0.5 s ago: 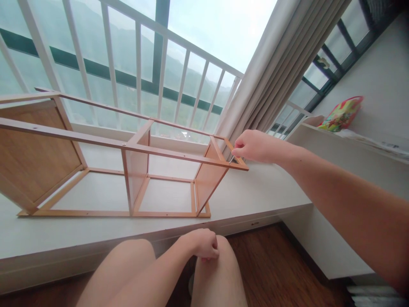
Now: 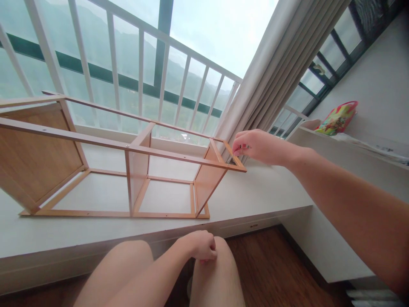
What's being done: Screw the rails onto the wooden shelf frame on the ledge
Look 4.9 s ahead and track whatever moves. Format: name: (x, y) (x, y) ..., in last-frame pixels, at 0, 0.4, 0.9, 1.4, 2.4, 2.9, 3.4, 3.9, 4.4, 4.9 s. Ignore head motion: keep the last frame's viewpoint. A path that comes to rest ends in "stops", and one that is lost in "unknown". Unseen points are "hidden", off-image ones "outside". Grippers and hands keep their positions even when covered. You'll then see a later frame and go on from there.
small metal hex key: (239, 151) (240, 150) (233, 158) (233, 158) (236, 150) (237, 155) (231, 159) (232, 158) (238, 151) (241, 152)

